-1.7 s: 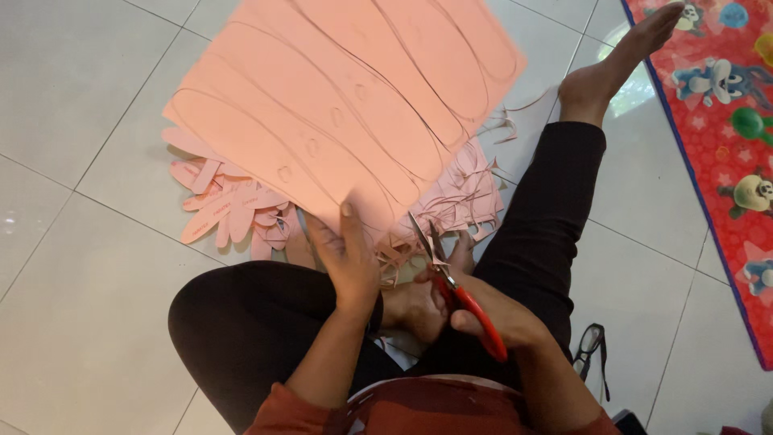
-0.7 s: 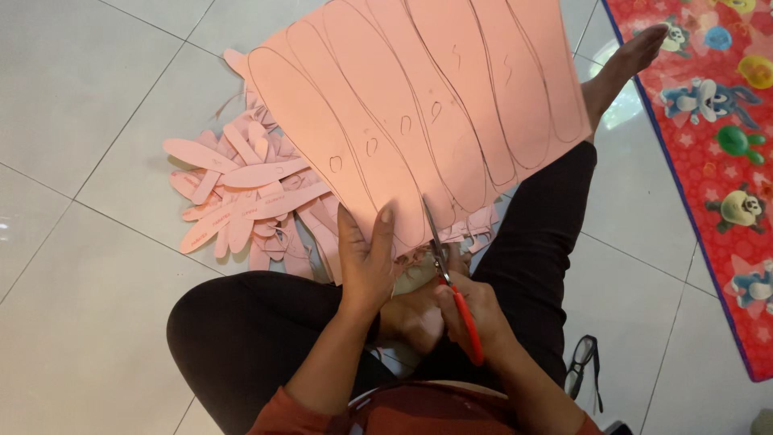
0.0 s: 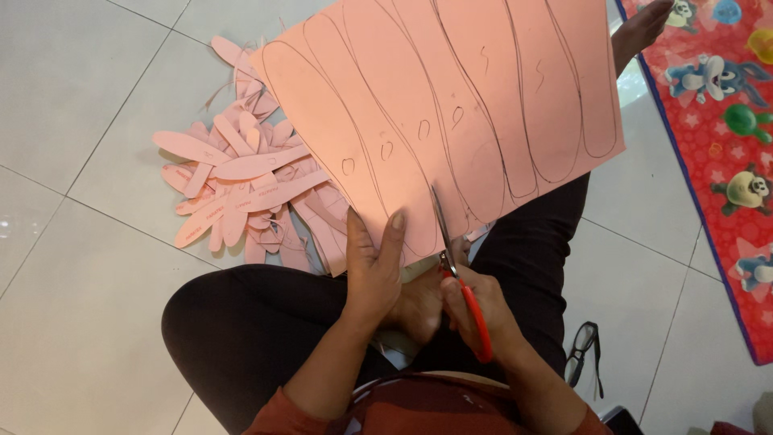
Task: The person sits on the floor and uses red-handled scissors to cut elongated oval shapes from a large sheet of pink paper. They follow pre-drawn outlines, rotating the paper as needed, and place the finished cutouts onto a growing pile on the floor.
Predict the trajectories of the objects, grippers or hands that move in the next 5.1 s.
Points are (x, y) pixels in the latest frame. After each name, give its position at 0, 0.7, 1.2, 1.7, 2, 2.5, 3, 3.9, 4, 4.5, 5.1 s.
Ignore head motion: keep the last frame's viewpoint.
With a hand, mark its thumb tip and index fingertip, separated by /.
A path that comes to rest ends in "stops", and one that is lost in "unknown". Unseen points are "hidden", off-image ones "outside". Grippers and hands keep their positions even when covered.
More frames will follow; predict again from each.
large pink paper sheet with outlines: (449, 121) (446, 128) (450, 131) (433, 139) (398, 130) (450, 143) (456, 148) (432, 157) (436, 159) (476, 170) (463, 176)
left hand: (399, 219)/(386, 190) (398, 214)/(383, 189) (398, 217)/(387, 190) (384, 211)/(369, 186) (367, 205)/(357, 184) (388, 216)/(387, 201) (391, 219)/(387, 200) (371, 206)/(366, 187) (374, 206)/(373, 191) (396, 217)/(397, 203) (378, 205)/(377, 189)
right hand: (446, 275)/(448, 302) (451, 276)/(440, 298) (451, 279)/(451, 308) (444, 280)/(448, 302) (449, 293)/(429, 300) (449, 281)/(443, 306) (443, 278)/(444, 306) (443, 282)/(443, 304) (442, 283)/(443, 304) (447, 278)/(445, 303) (443, 281)/(448, 313)

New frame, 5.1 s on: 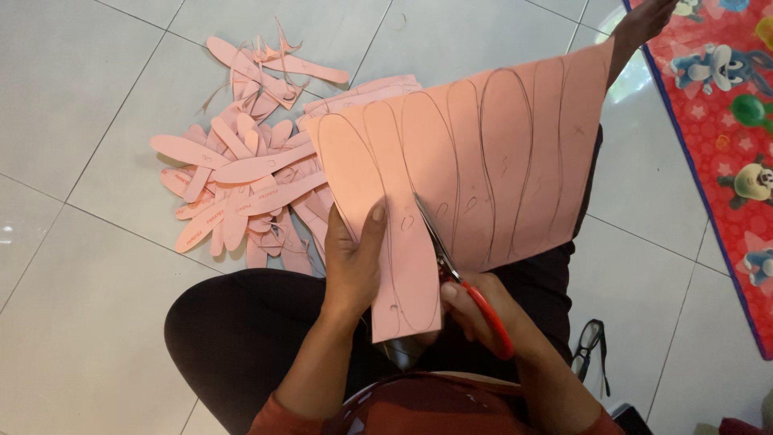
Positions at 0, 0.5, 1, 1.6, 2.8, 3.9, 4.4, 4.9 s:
red-handled scissors: (453, 273) (455, 268) (452, 268) (454, 262) (457, 249) (449, 239) (450, 230) (468, 212)
large pink paper sheet with outlines: (465, 175) (478, 180) (471, 177) (483, 188) (495, 189) (496, 197) (423, 187) (352, 177)
pink paper strip: hidden hidden hidden hidden hidden hidden (408, 263) (420, 232)
left hand: (378, 206)/(377, 190) (394, 216)/(392, 199) (392, 217)/(391, 199) (401, 217)/(409, 211) (413, 226)/(420, 218) (407, 230)/(412, 221) (400, 234)/(400, 211) (415, 231)/(418, 225)
right hand: (446, 281)/(452, 313) (445, 282)/(428, 263) (442, 279)/(431, 271) (431, 280)/(430, 262) (434, 264)/(428, 242) (435, 254)/(428, 247) (434, 246)/(436, 247) (449, 230)/(448, 243)

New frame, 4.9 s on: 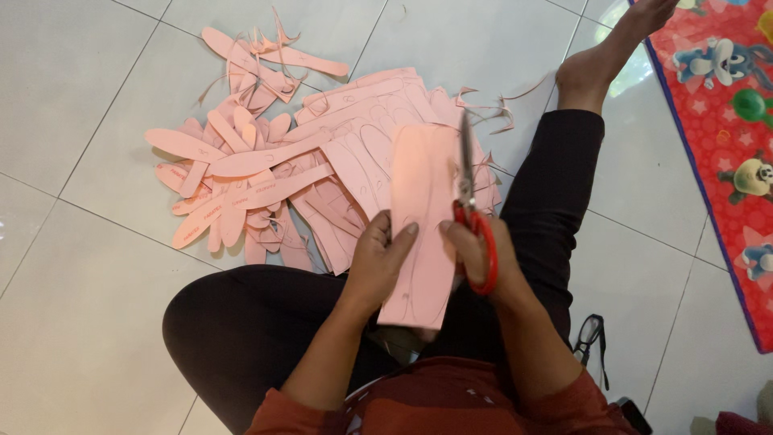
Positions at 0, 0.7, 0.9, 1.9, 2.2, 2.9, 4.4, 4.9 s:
red-handled scissors: (469, 208) (450, 262) (445, 274) (445, 277) (445, 274) (451, 269) stops
pink paper strip: (420, 227) (360, 105) (349, 104) (374, 113) (371, 114) (388, 125) stops
left hand: (415, 226)/(418, 220) (387, 192)/(381, 172) (394, 196)/(385, 178) (408, 209)/(403, 191) (405, 209)/(404, 195) (412, 215)/(417, 214) stops
right hand: (450, 225)/(448, 239) (437, 279)/(424, 260) (431, 307)/(420, 257) (436, 286)/(436, 298) (436, 282)/(442, 297) (441, 274)/(439, 259) (439, 284)/(442, 265) (439, 276)/(445, 240)

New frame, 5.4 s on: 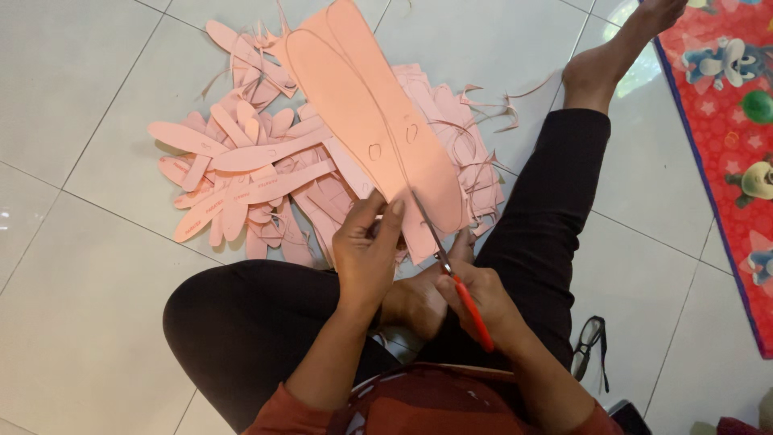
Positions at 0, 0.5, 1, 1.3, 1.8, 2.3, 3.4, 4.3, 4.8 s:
pink paper strip: (380, 130) (363, 131) (398, 140) (397, 141) (394, 140) (395, 154) (401, 164) (396, 180) (415, 196)
left hand: (401, 207)/(400, 192) (387, 204)/(386, 201) (414, 219)/(418, 217) (413, 219)/(418, 219) (414, 213)/(418, 209) (401, 209)/(399, 188) (409, 217)/(410, 197) (403, 213)/(381, 175) (420, 219)/(412, 188)
right hand: (438, 276)/(450, 295) (445, 285)/(431, 299) (438, 276)/(438, 289) (439, 276)/(445, 285) (438, 270)/(448, 292) (441, 282)/(436, 281) (438, 278)/(433, 269) (441, 289)/(434, 287) (433, 288)/(425, 247)

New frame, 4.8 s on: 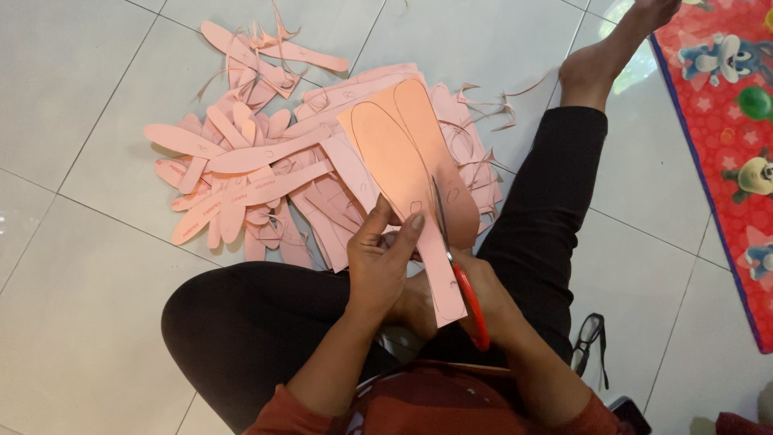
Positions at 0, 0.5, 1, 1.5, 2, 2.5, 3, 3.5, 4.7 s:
red-handled scissors: (452, 260) (452, 259) (445, 266) (454, 260) (455, 261) (453, 259) (462, 254) stops
pink paper strip: (413, 196) (411, 195) (402, 203) (423, 220) (420, 221) (419, 225) (431, 240) (430, 241) (430, 251)
left hand: (419, 219)/(410, 188) (417, 219)/(409, 186) (403, 204)/(348, 164) (421, 218)/(375, 173) (419, 218)/(375, 176) (420, 222)/(379, 174) (431, 231)/(395, 179) (430, 232)/(394, 178) (431, 244)/(401, 189)
right hand: (432, 287)/(424, 246) (432, 288)/(428, 265) (433, 287)/(434, 283) (434, 281)/(430, 259) (443, 271)/(435, 263) (444, 272)/(442, 274) (453, 264)/(438, 258) (455, 265)/(451, 272) (454, 261)/(444, 257)

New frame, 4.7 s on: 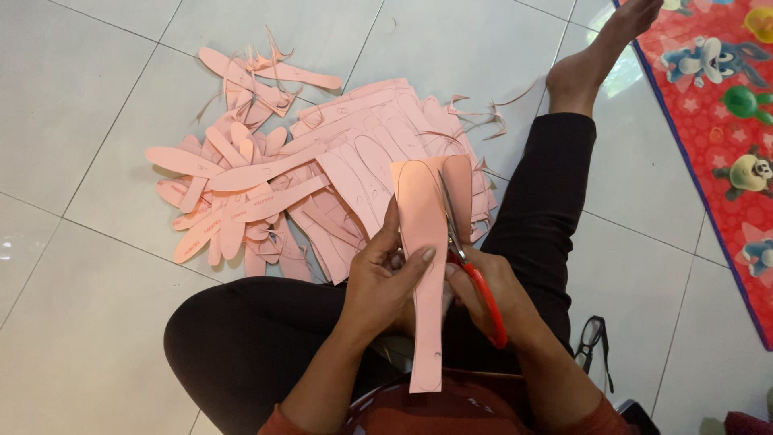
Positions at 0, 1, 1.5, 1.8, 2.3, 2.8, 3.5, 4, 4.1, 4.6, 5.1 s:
red-handled scissors: (463, 257) (461, 253) (462, 253) (460, 250) (459, 252) (445, 238) (445, 241) (446, 240) (446, 240) (451, 242) (438, 256)
pink paper strip: (428, 260) (420, 271) (417, 272) (412, 275) (396, 279) (375, 251) (374, 271) (375, 271) (374, 271) (369, 264) (340, 269)
left hand: (428, 252)/(396, 200) (426, 259)/(406, 202) (421, 264)/(402, 212) (420, 269)/(402, 216) (405, 265)/(395, 207) (398, 242)/(411, 237) (391, 249)/(412, 236) (391, 250)/(413, 242) (392, 252)/(419, 247) (388, 248)/(405, 238) (400, 226)/(409, 234)
right hand: (451, 269)/(441, 265) (447, 264)/(436, 258) (444, 260)/(441, 272) (448, 251)/(435, 262) (451, 255)/(449, 282) (439, 243)/(421, 265) (435, 246)/(406, 241) (445, 241)/(416, 250) (445, 242)/(418, 244) (450, 242)/(430, 266) (431, 261)/(424, 287)

